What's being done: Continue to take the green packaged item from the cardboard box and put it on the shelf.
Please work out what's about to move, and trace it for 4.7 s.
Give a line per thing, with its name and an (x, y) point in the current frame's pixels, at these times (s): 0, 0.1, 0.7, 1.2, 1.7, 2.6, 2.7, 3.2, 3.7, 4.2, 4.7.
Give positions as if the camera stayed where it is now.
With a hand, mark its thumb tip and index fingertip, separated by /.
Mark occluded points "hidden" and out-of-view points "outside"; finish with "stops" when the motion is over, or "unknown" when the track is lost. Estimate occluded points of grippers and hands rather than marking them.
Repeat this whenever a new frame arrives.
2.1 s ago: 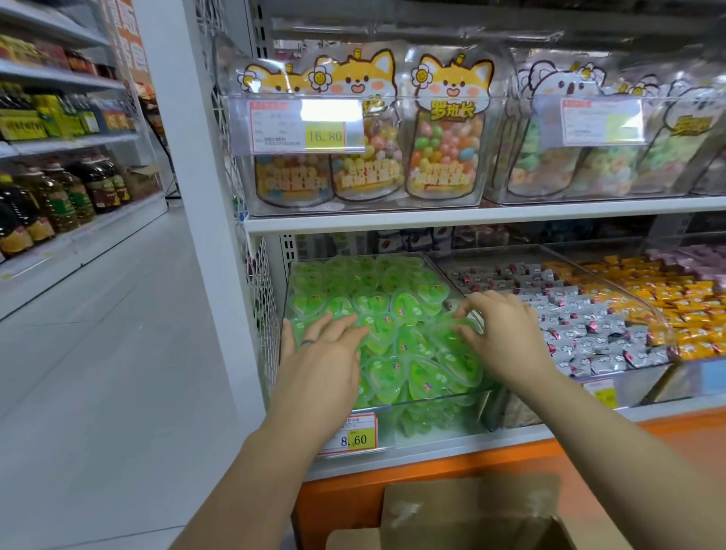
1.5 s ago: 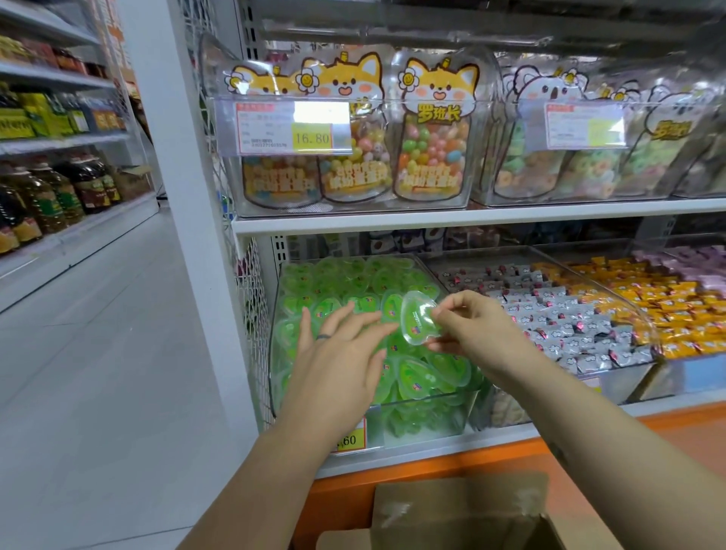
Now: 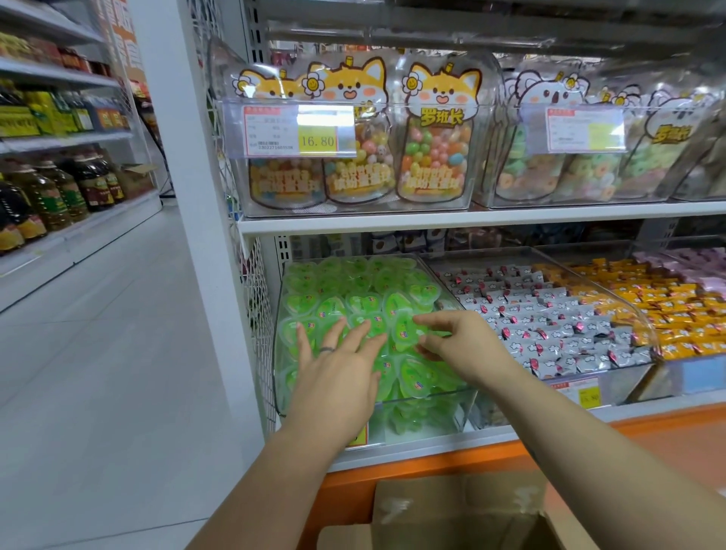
green jelly cup: hidden hidden hidden hidden hidden hidden hidden hidden hidden outside (513, 443)
green jelly cup: hidden hidden hidden hidden hidden outside outside outside outside outside (462, 447)
open cardboard box: (459, 519) (459, 519) (459, 519) outside outside outside outside outside outside (491, 508) (491, 508)
left hand: (380, 356)/(387, 313) (384, 357)/(392, 315) (450, 533)/(467, 516) outside outside outside outside outside outside outside (498, 473)/(510, 425)
right hand: (421, 337)/(414, 317) (424, 338)/(417, 317) (541, 510)/(535, 491) outside/(546, 534) outside/(541, 539) outside/(545, 542) outside/(545, 544) outside/(544, 543) outside/(542, 543) outside/(531, 513) (499, 472)/(492, 426)

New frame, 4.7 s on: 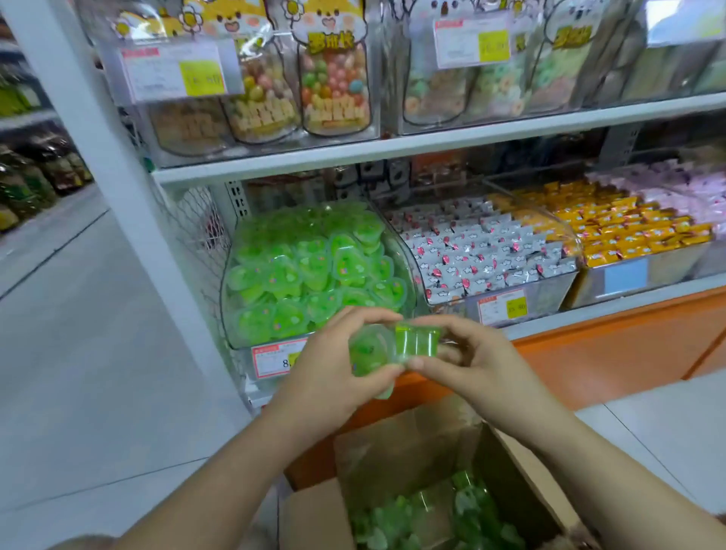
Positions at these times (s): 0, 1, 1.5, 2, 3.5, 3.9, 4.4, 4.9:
green jelly cup: (416, 341) (349, 264) (351, 259) (416, 232) (383, 254) hidden hidden hidden
green jelly cup: (372, 349) (320, 265) (302, 237) stops
left hand: (404, 367)/(406, 325) (299, 237)/(324, 210) (328, 255)/(336, 224) (362, 235)/(370, 225) (340, 271)/(353, 251) (341, 277)/(349, 250) (346, 285)/(345, 246) (350, 282)/(349, 246)
right hand: (406, 366)/(403, 332) (341, 274)/(342, 246) (341, 269)/(341, 241) (394, 243)/(413, 223) (376, 276)/(382, 250) (347, 241)/(334, 238) (351, 241)/(333, 228) (387, 268)/(365, 237)

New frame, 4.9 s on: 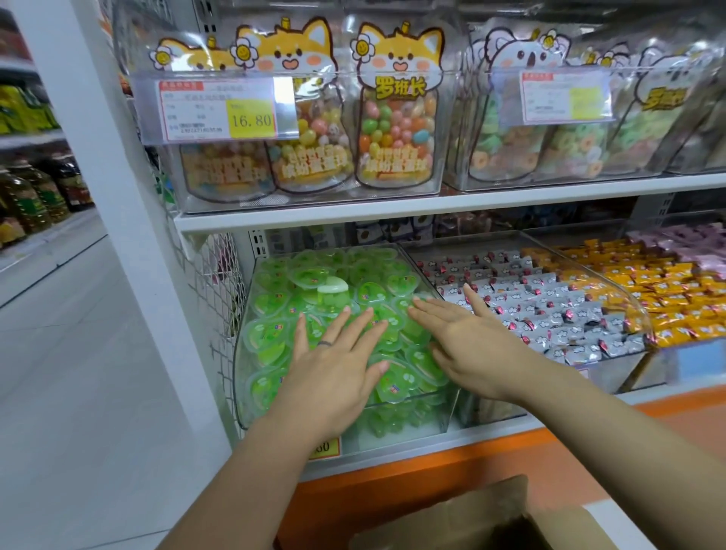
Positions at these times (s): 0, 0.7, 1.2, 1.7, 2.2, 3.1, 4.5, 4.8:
green jelly cup: (332, 291) (332, 291) (334, 292) (376, 271) (439, 364) (416, 342) hidden hidden
green jelly cup: (309, 274) (309, 274) (309, 274) (309, 274) (309, 274) (309, 274) (356, 307) (403, 396)
left hand: (389, 353)/(386, 307) (372, 349)/(369, 300) (318, 354)/(321, 312) (324, 361)/(323, 312) (444, 367)/(444, 341) (399, 339)/(402, 310) (286, 311)/(293, 287) (378, 376)/(370, 384)
right hand: (430, 336)/(404, 296) (383, 313)/(365, 278) (320, 291)/(337, 267) (366, 272)/(368, 246) (457, 345)/(432, 349) (443, 351)/(433, 344) (354, 328)/(339, 283) (411, 424)/(376, 384)

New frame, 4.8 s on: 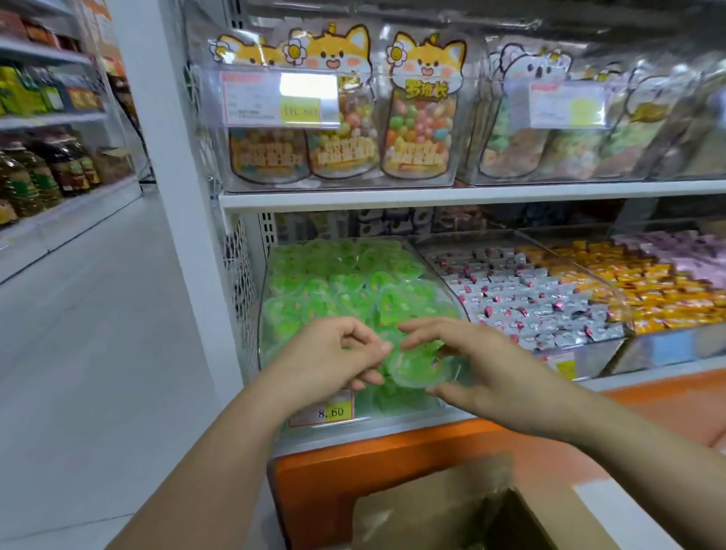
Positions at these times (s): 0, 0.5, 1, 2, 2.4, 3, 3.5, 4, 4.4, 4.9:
green jelly cup: (415, 362) (409, 356) (410, 384) (445, 304) (406, 323) (403, 316) (403, 323) (403, 323) (403, 323) hidden
open cardboard box: (471, 516) (471, 516) (471, 516) (471, 516) (471, 516) (471, 516) (471, 516) (471, 516) (471, 516) outside
left hand: (394, 344)/(386, 351) (397, 347)/(402, 336) (403, 344)/(400, 347) (404, 356)/(405, 330) (371, 351)/(375, 332) (386, 351)/(395, 316) (384, 346)/(392, 324) (432, 453)/(450, 447) outside/(468, 537) outside
right hand: (422, 386)/(394, 348) (417, 380)/(407, 367) (419, 408)/(415, 388) (440, 322)/(452, 312) (400, 344)/(412, 332) (391, 340)/(405, 326) (440, 354)/(439, 330) (509, 426)/(497, 400) (548, 525)/(542, 493) outside/(539, 527)

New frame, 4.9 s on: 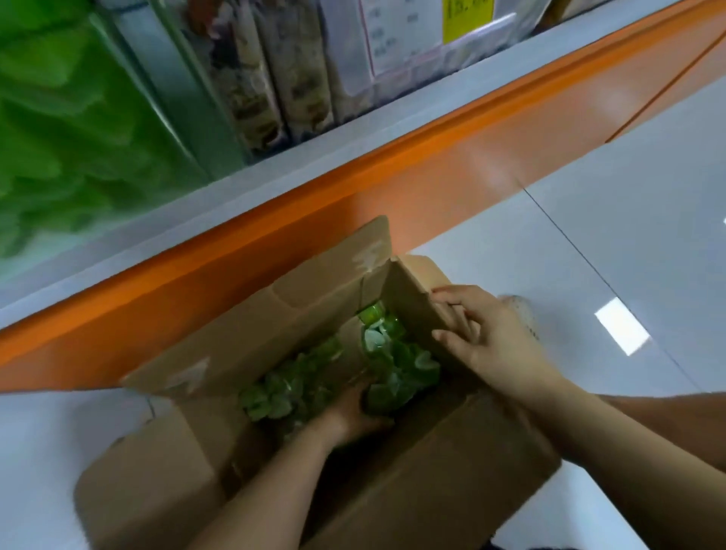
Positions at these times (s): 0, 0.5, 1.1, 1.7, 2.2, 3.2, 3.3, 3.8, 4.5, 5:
handful of green jelly cups: hidden (385, 394) (403, 381) (400, 383) (266, 454) (190, 431) (191, 430) (168, 424) (166, 429) outside
handful of green jelly cups: hidden hidden hidden hidden hidden hidden hidden (280, 396) (280, 410) (197, 412)
open cardboard box: (335, 403) (338, 399) (342, 401) (344, 402) (355, 410) stops
left hand: (396, 418)/(380, 372) (402, 405)/(394, 386) (417, 392)/(411, 357) (409, 394)/(418, 359) (276, 474)/(288, 439) (213, 459)/(203, 415) (213, 460)/(204, 414) (195, 454)/(175, 409) (196, 452)/(179, 413) unknown
right hand: (432, 333)/(423, 299) (427, 334)/(418, 308) (444, 324)/(425, 309) (441, 323)/(424, 306) (353, 363)/(334, 326) (269, 417)/(279, 372) (271, 418)/(284, 374) (260, 417)/(275, 390) (294, 408)/(292, 389) (193, 451)/(154, 402)

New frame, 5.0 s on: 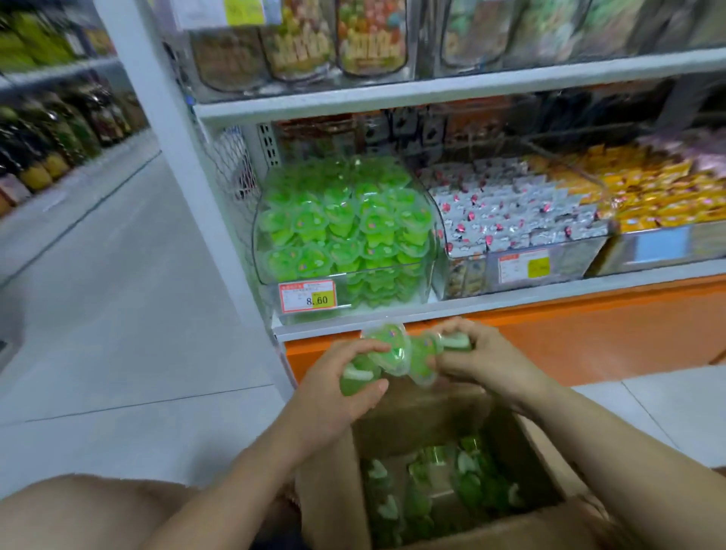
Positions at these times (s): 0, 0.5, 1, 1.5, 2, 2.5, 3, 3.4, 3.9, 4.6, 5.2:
handful of green jelly cups: (377, 357) (330, 198) (328, 172) (329, 182) (330, 185) (323, 192) (315, 189) stops
handful of green jelly cups: (434, 352) (397, 182) (373, 166) (375, 173) (380, 162) (360, 174) (328, 214) (324, 256) (325, 228) stops
left hand: (389, 383)/(397, 352) (332, 221)/(349, 192) (330, 181)/(339, 157) (339, 181)/(346, 164) (352, 204)/(344, 148) (328, 188)/(327, 148) (319, 231)/(322, 205) (314, 250)/(318, 225) (318, 224)/(312, 196) (330, 245)/(334, 247) (341, 234)/(341, 236)
right hand: (426, 366)/(428, 343) (388, 191)/(402, 172) (363, 171)/(377, 155) (367, 171)/(383, 156) (385, 168)/(379, 127) (351, 189)/(358, 156) (329, 233)/(334, 191) (328, 271)/(327, 246) (337, 228)/(336, 221) (358, 255)/(350, 232) (369, 254)/(364, 233)

